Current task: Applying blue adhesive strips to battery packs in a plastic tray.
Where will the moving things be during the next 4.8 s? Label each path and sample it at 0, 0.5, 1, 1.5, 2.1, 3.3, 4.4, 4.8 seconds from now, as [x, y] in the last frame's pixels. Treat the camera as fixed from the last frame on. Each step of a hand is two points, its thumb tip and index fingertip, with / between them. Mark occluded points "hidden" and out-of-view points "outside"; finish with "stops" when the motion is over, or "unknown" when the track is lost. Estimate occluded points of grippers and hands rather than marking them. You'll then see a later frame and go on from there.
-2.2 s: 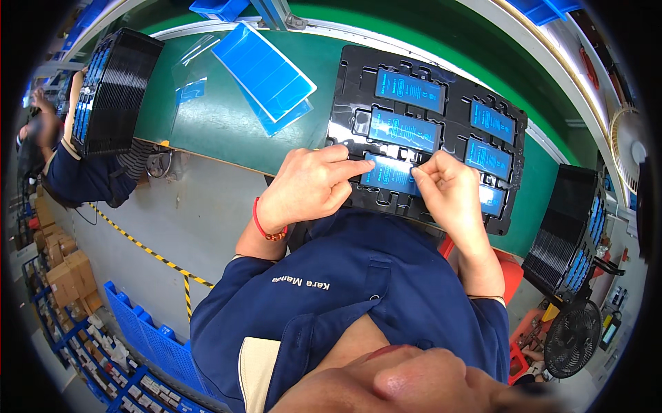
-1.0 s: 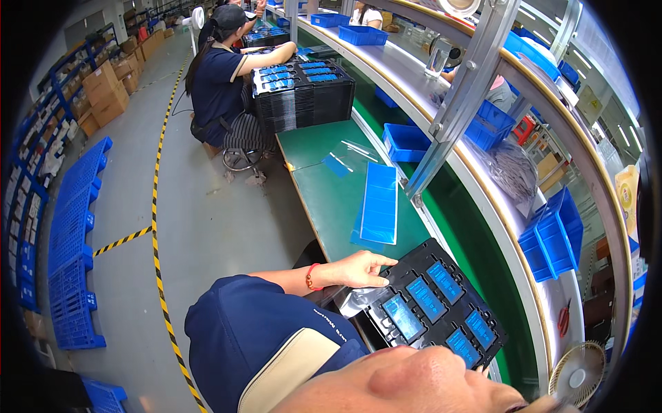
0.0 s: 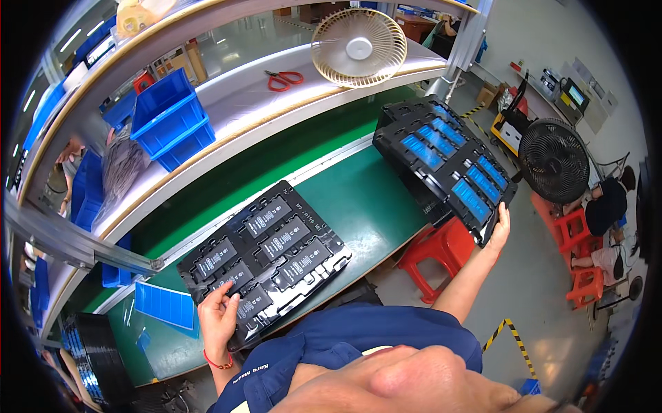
black tray of blue-covered batteries: [447, 165] [443, 141] [441, 138] [440, 134] [442, 133] [445, 141] stops
left hand: [235, 297]/[229, 285] [228, 293]/[224, 283] [227, 290]/[223, 282] [222, 287]/[220, 281] [219, 285]/[218, 280] [179, 319]/[166, 315] [198, 313]/[180, 315] [198, 309]/[180, 307]
right hand: [501, 202]/[498, 195] [479, 170]/[493, 174] [472, 167]/[489, 176] [474, 162]/[491, 166] [472, 161]/[488, 164] [414, 239]/[409, 240] [373, 237]/[371, 239] [373, 273]/[372, 272]

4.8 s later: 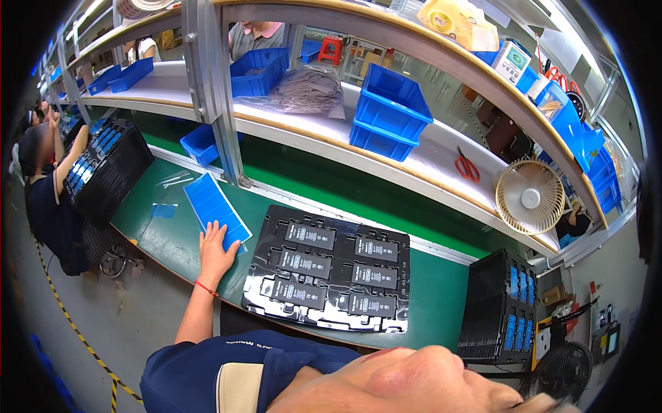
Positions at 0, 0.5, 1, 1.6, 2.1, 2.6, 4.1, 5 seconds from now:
clear sheet of blue adhesive strips: [216, 210] [218, 207] [215, 214] [316, 204] [309, 201] [310, 188] [306, 193] [292, 202]
left hand: [236, 244]/[223, 226] [235, 238]/[228, 225] [209, 211]/[206, 205] [313, 204]/[309, 200] [306, 201]/[301, 198] [305, 188]/[301, 162] [307, 199]/[307, 174] [237, 304]/[238, 295]
right hand: [372, 351]/[370, 349] [373, 369]/[366, 361] [280, 246]/[276, 228] [323, 208]/[325, 202] [324, 210]/[327, 198] [335, 202]/[339, 198] [330, 203]/[335, 199] [339, 206]/[344, 205]

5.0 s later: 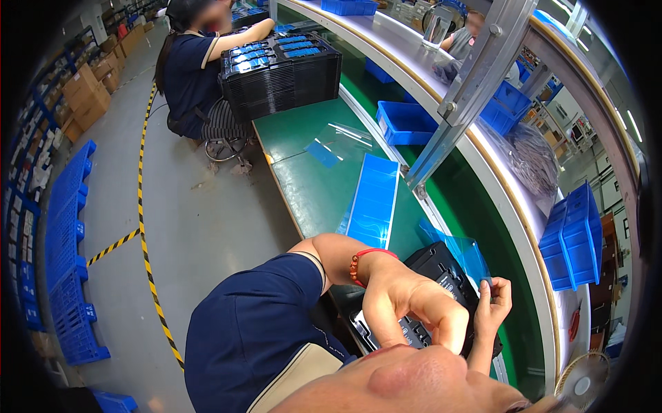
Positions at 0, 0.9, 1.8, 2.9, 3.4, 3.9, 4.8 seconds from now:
left hand: [407, 368]/[427, 371] [401, 374]/[420, 376] [391, 372]/[425, 370] [383, 350]/[409, 353] [381, 350]/[404, 357] [379, 352]/[412, 358] [385, 351]/[406, 364]

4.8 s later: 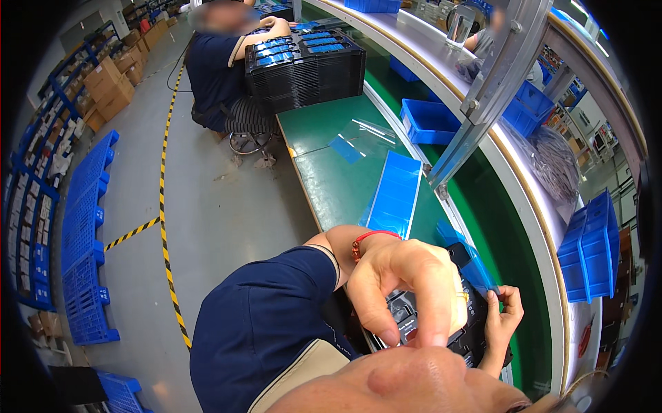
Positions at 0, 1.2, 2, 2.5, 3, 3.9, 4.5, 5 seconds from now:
left hand: [394, 344]/[414, 359] [397, 343]/[422, 353] [387, 353]/[446, 365] [418, 350]/[433, 364] [391, 360]/[450, 360] [390, 355]/[450, 356] [426, 351]/[431, 364] [425, 362]/[416, 345]

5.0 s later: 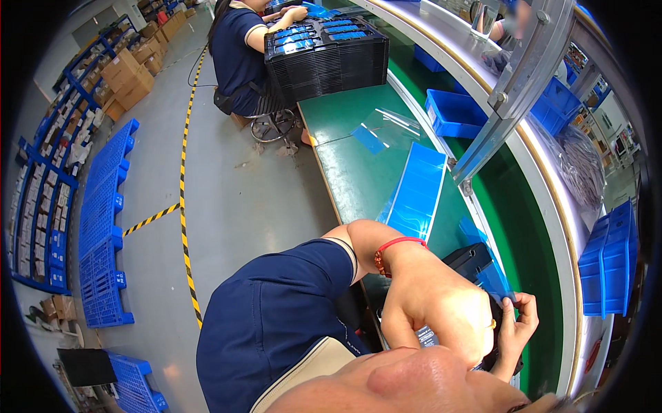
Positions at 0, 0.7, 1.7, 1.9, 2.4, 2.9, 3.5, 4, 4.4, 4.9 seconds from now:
clear sheet of blue adhesive strips: [485, 258] [531, 250] [510, 160] [518, 162] [521, 182] [523, 187] [526, 190] [528, 195] [531, 202] [524, 299]
blue adhesive strip: hidden [544, 280] [524, 284] [500, 293] [485, 300] [484, 301] [483, 300] [481, 300] [478, 297] [494, 309]
left hand: [433, 373]/[427, 353] [534, 264]/[543, 237] [515, 152]/[531, 139] [519, 155]/[534, 137] [523, 162]/[536, 150] [527, 166]/[540, 153] [527, 171]/[543, 157] [531, 178]/[547, 165] [531, 187]/[548, 176] [518, 303]/[540, 295]
right hand: [507, 299]/[511, 302] [537, 300]/[541, 301] [523, 300]/[523, 303] [510, 305]/[510, 312] [495, 313]/[497, 320] [493, 313]/[496, 321] [492, 313]/[494, 321] [489, 311]/[489, 319] [486, 313]/[490, 320] [512, 322]/[538, 316]

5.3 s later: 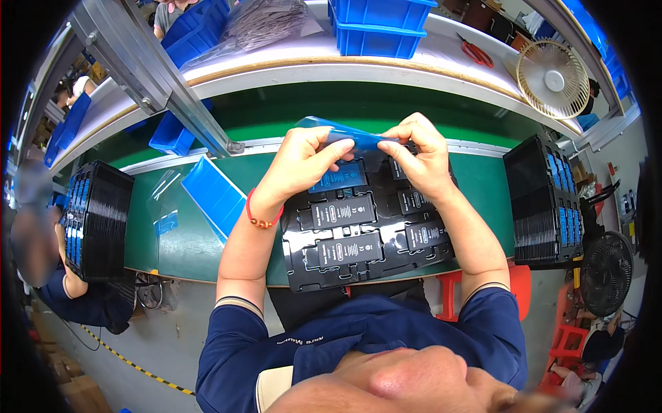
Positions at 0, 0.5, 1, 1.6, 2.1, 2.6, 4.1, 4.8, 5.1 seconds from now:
clear sheet of blue adhesive strips: [343, 137] [314, 125] [293, 113] [300, 118] [302, 118] [316, 124] [348, 128] [435, 133] [434, 143]
blue adhesive strip: [370, 141] [423, 110] [412, 162] [412, 164] [410, 167] [412, 166] [407, 168] [415, 164] [415, 164]
left hand: [352, 145]/[355, 142] [319, 125]/[317, 123] [273, 114]/[276, 93] [281, 117]/[284, 95] [283, 119]/[287, 97] [303, 125]/[309, 103] [364, 168]/[368, 147] [401, 180]/[392, 164] [406, 174]/[393, 169]
right hand: [382, 146]/[385, 139] [439, 117]/[439, 120] [427, 154]/[439, 159] [428, 157]/[441, 162] [424, 160]/[436, 163] [430, 154]/[448, 152] [437, 174]/[430, 163] stops

